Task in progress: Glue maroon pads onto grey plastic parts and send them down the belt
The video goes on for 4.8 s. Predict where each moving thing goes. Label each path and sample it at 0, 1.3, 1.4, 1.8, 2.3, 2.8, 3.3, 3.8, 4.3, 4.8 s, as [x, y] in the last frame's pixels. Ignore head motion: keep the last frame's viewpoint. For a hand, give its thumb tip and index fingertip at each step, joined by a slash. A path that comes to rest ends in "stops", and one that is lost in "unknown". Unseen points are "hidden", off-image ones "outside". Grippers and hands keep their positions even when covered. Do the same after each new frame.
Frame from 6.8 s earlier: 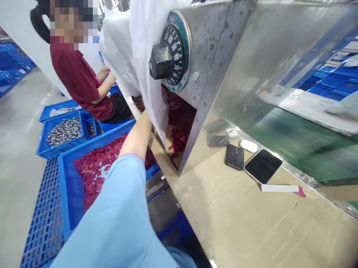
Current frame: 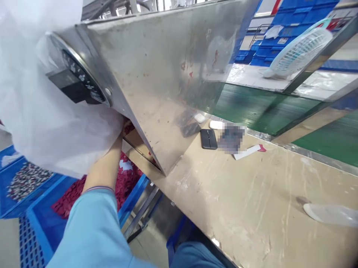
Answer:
translucent glue bottle: [335, 215] [335, 215] [335, 215] [335, 215] [324, 207] outside outside outside outside outside
grey and white plastic part: hidden outside outside outside [281, 249] [312, 264] outside outside outside outside

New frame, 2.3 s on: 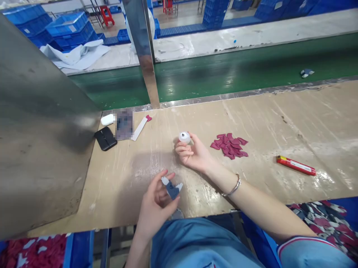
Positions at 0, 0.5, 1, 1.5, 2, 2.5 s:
translucent glue bottle: [185, 139] [225, 167] [223, 172] [223, 173] [226, 179] [225, 178]
grey and white plastic part: [172, 188] [187, 180] stops
left hand: [178, 195]/[167, 173] [195, 188]/[185, 160] [192, 192]/[188, 161] stops
right hand: [185, 136]/[182, 139] [225, 166]/[216, 172] [215, 176]/[215, 168] [216, 179]/[214, 171] [222, 187]/[212, 176] [221, 185]/[211, 175]

